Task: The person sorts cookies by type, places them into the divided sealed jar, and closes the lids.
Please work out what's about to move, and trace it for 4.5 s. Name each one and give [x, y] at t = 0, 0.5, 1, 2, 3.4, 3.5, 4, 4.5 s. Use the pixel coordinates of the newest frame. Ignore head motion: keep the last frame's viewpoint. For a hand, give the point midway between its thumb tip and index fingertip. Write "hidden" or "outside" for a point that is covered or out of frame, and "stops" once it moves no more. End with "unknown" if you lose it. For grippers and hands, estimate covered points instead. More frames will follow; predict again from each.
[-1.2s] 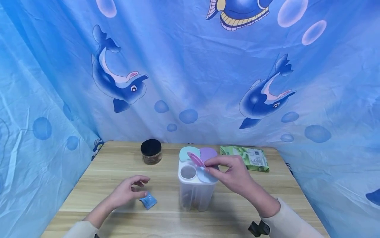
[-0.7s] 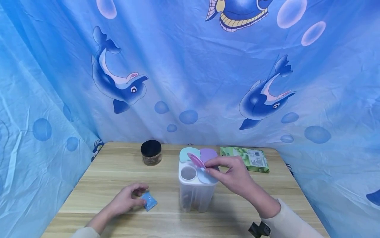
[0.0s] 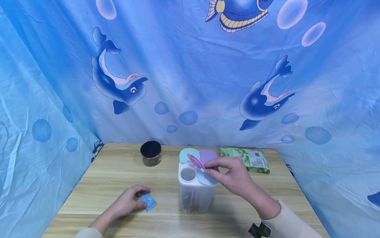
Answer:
small blue cookie packet: [148, 202] [148, 202] [146, 197] [161, 166] [190, 174] [191, 174] hidden hidden
left hand: [144, 200] [143, 200] [141, 197] [152, 163] [187, 174] [188, 175] [187, 166] [194, 158]

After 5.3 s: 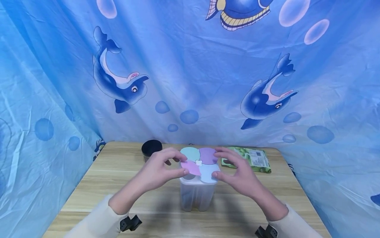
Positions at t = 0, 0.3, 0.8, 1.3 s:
left hand: [184, 168] [182, 175] [181, 179] [181, 164]

